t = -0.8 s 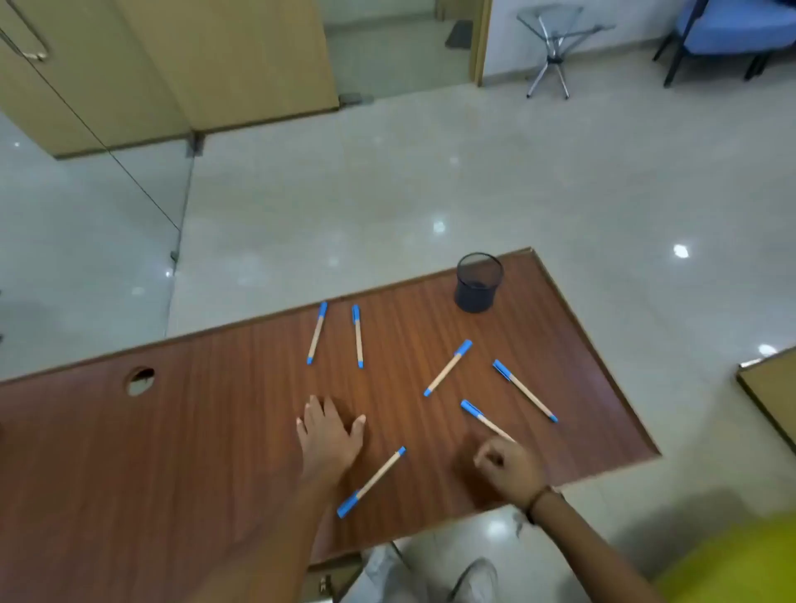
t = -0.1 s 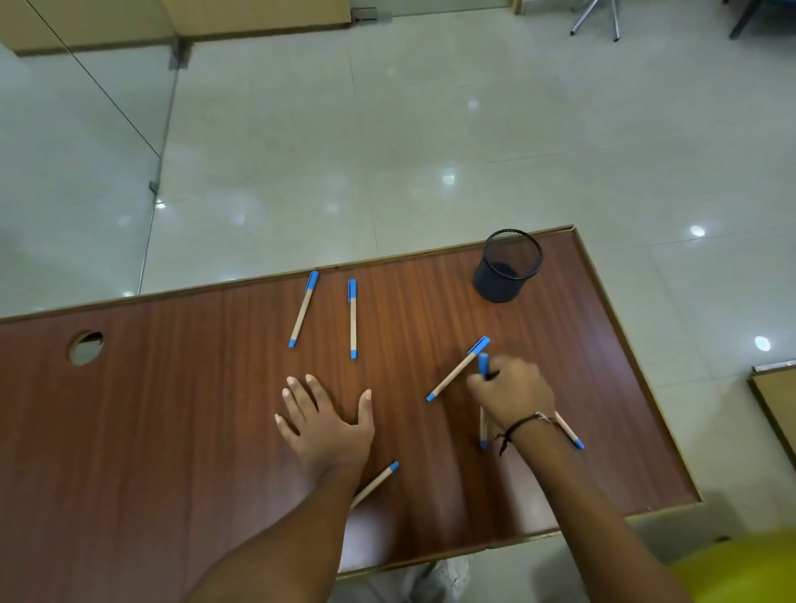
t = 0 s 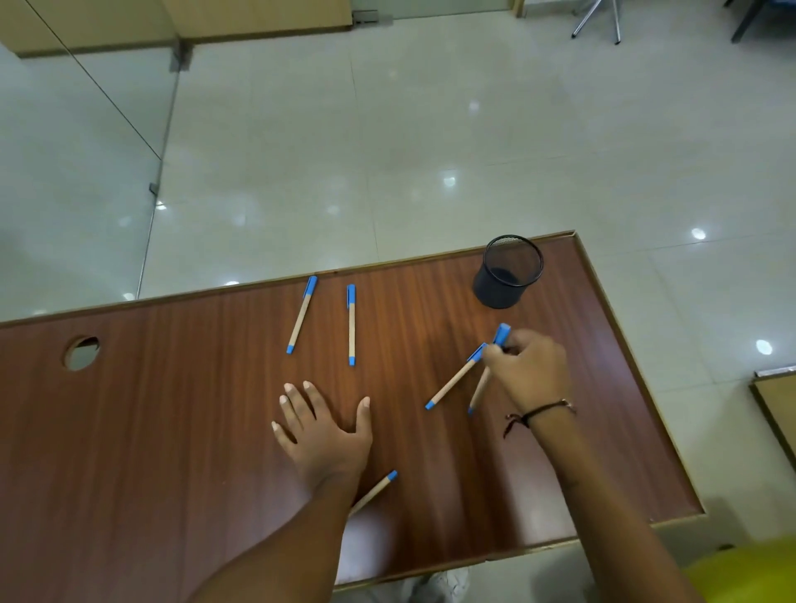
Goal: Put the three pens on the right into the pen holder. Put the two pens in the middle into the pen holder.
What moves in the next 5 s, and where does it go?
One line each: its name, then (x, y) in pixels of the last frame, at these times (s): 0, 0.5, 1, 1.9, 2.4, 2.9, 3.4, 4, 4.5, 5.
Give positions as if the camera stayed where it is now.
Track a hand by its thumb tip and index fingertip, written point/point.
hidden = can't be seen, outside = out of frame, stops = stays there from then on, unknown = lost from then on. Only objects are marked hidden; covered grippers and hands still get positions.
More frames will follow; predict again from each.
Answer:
tan pen with blue cap: (489, 369) (524, 247) (503, 254) stops
tan pen with blue cap: (550, 418) (550, 418) (550, 418) (534, 246) (510, 254) stops
tan pen with blue cap: (456, 377) (456, 377) (456, 377) (456, 377) (456, 378) (551, 249) (516, 254) stops
tan pen with blue cap: (352, 326) (352, 326) (352, 326) (352, 326) (352, 326) (352, 326) (352, 326) (351, 324) (377, 317) (534, 256)
right hand: (490, 347)/(493, 358) (536, 239)/(530, 244) (535, 318)/(538, 315) (546, 226)/(555, 228) (469, 342)/(486, 360) (569, 230)/(562, 241) (522, 240)/(521, 248) (338, 304)/(363, 308) (376, 297)/(382, 310) (540, 245)/(542, 253)

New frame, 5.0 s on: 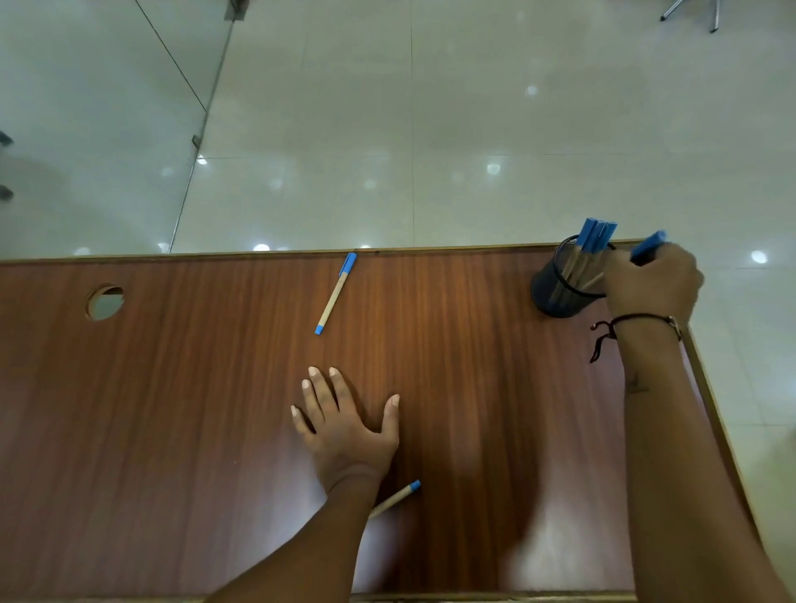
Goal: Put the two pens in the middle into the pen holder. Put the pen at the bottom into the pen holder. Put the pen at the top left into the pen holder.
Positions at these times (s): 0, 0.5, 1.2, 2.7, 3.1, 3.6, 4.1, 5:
tan pen with blue cap: (619, 265) (598, 264) stops
tan pen with blue cap: (387, 504) (387, 504) (358, 525) (540, 332) (622, 258) (598, 263) stops
tan pen with blue cap: (336, 293) (336, 293) (336, 293) (336, 293) (336, 293) (336, 293) (336, 293) (346, 317)
left hand: (390, 398)/(330, 374) (388, 399)/(330, 374) (335, 443)/(311, 392) (449, 400)/(424, 351) (447, 393)/(417, 346) (450, 392)/(418, 346) (355, 400)/(295, 366) (357, 397)/(296, 359)
right hand: (631, 252)/(630, 262) (498, 359)/(497, 363) (361, 520)/(363, 492) (557, 314)/(558, 323) (652, 233)/(646, 246) (610, 278)/(617, 281) (425, 317)/(429, 331) (343, 290)/(350, 303)

